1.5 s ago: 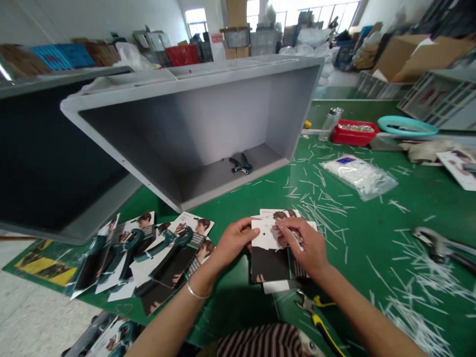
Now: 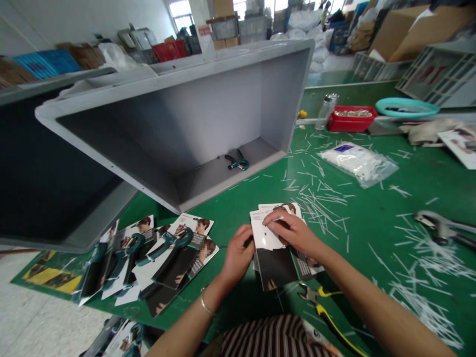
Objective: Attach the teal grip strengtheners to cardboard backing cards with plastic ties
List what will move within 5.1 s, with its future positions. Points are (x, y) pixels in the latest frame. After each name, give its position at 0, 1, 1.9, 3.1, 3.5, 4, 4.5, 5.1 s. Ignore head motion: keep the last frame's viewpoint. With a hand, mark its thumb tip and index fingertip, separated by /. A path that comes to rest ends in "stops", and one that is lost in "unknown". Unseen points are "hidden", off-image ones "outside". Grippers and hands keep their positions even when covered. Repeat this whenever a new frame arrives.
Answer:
teal grip strengthener: (238, 161) (238, 161) (240, 159) (279, 239) (282, 241) (282, 240) stops
white plastic tie: (275, 221) (266, 234) hidden hidden hidden hidden hidden hidden
left hand: (259, 237)/(266, 233) (257, 233)/(252, 232) (245, 175)/(243, 161) (274, 224)/(278, 220) (283, 230)/(286, 230) (282, 229)/(285, 228) (280, 230)/(283, 232) (288, 273)/(283, 260)
right hand: (271, 224)/(265, 224) (273, 231)/(271, 232) (289, 231)/(286, 234) (291, 254)/(287, 252) (287, 233)/(287, 237) (284, 238)/(286, 246) (285, 233)/(282, 237) (289, 238)/(286, 239)

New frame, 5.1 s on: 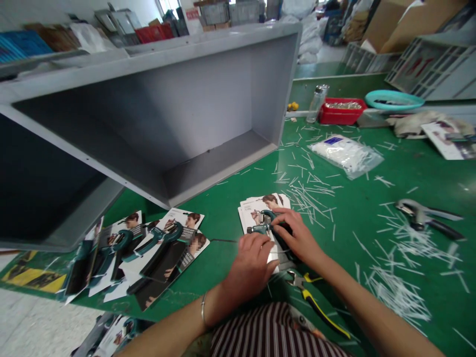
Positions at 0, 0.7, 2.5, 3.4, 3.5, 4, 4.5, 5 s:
printed backing card: (266, 236) (265, 235) (269, 236) (264, 235) (266, 234) (259, 233) (259, 233) (253, 223)
teal grip strengthener: (269, 226) (267, 229) (266, 229) (264, 232) (266, 230) (261, 231) (260, 231) (255, 220)
yellow-handled cutters: (307, 288) (307, 288) (307, 288) (332, 263) (334, 261) (287, 236) (284, 236) (283, 247)
left hand: (276, 261)/(271, 249) (258, 251)/(262, 247) (254, 256)/(253, 247) (254, 238)/(253, 225) (257, 241)/(254, 228) (254, 240)/(251, 229) (254, 238)/(251, 229) (247, 229)/(247, 222)
right hand: (277, 228)/(274, 229) (269, 247)/(266, 242) (263, 258)/(260, 261) unknown

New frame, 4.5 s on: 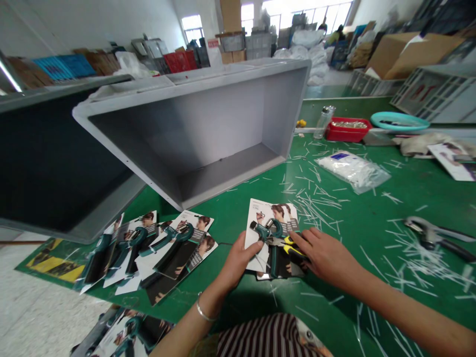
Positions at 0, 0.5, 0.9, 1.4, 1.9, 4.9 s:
printed backing card: (268, 238) (263, 228) (268, 231) (231, 234) (189, 237) (146, 245)
teal grip strengthener: (269, 236) (264, 225) (269, 228) (234, 231) (185, 240) (139, 245)
yellow-handled cutters: (290, 246) (288, 257) (282, 259) (307, 252) (320, 251) hidden
left hand: (262, 243)/(259, 235) (257, 233)/(256, 227) (261, 236)/(259, 230) (234, 238)/(227, 225) unknown
right hand: (308, 255)/(290, 233) (302, 266)/(286, 240) (298, 267)/(282, 239) (314, 267)/(307, 245) (308, 266)/(308, 244) (162, 239)/(171, 233)

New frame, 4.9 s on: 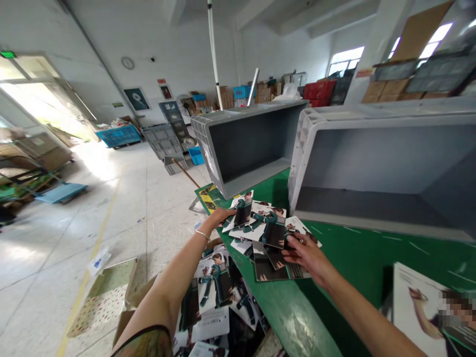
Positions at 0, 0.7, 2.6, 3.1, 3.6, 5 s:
teal grip strengthener: (271, 228) (280, 233) hidden hidden hidden hidden
carded grip strengthener: (254, 223) (269, 234) hidden hidden hidden hidden
carded grip strengthener: hidden hidden (224, 339) (225, 332) hidden outside
right hand: (288, 236)/(289, 234) (312, 251)/(307, 252) (221, 341)/(225, 330) (225, 331)/(228, 321) unknown

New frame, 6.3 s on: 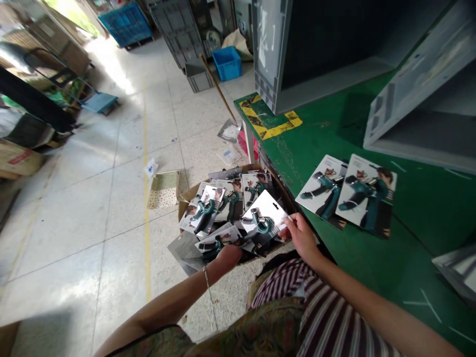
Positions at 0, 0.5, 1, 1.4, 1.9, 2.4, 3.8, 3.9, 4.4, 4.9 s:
carded grip strengthener: (367, 194) (367, 194) (367, 194) (367, 194) (367, 194) (365, 195) (251, 218) (237, 236) (241, 246) (248, 234)
carded grip strengthener: (324, 189) (324, 189) (324, 189) (324, 189) (324, 189) (324, 189) (260, 180) (243, 205) (229, 233) (231, 230)
carded grip strengthener: (264, 220) (264, 220) (265, 223) (263, 237) (260, 239) (276, 229) hidden hidden hidden hidden
left hand: (238, 258)/(237, 258) (272, 263)/(269, 265) (257, 250)/(255, 259) (247, 248)/(249, 253) (232, 228)/(232, 228) (211, 208)/(206, 197) (238, 237)/(236, 202) (226, 251)/(225, 220) (231, 258)/(225, 236) (234, 236)/(222, 216)
right hand: (286, 219)/(288, 224) (285, 219)/(283, 222) (286, 218)/(283, 220) (281, 236)/(276, 236) (274, 241)/(269, 241) (376, 225)/(369, 211) (268, 228)/(295, 184) (254, 243)/(270, 205) (254, 247)/(252, 241) (270, 232)/(267, 218)

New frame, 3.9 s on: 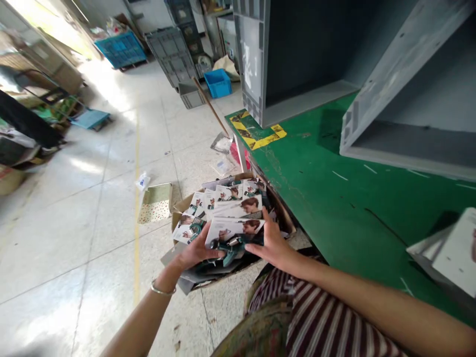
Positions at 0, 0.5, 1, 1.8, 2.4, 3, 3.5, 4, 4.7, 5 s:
stack of backing cards: (450, 256) (450, 256) (450, 256) (450, 256) outside outside (464, 242) (443, 253) (461, 188) (461, 188)
carded grip strengthener: (232, 241) (236, 253) (242, 240) hidden hidden hidden hidden hidden hidden hidden
carded grip strengthener: (237, 210) (224, 239) (226, 237) hidden hidden hidden hidden hidden hidden hidden
left hand: (221, 255)/(219, 225) (226, 264)/(219, 242) (229, 242)/(216, 222) (283, 222)/(287, 214) outside/(475, 243) outside/(460, 253) (436, 226)/(398, 211) (430, 238)/(392, 222) outside/(441, 208) outside/(472, 249)
right hand: (248, 244)/(261, 207) (249, 251)/(247, 245) (264, 236)/(260, 222) (351, 261)/(338, 241) outside outside outside outside/(462, 265) outside outside

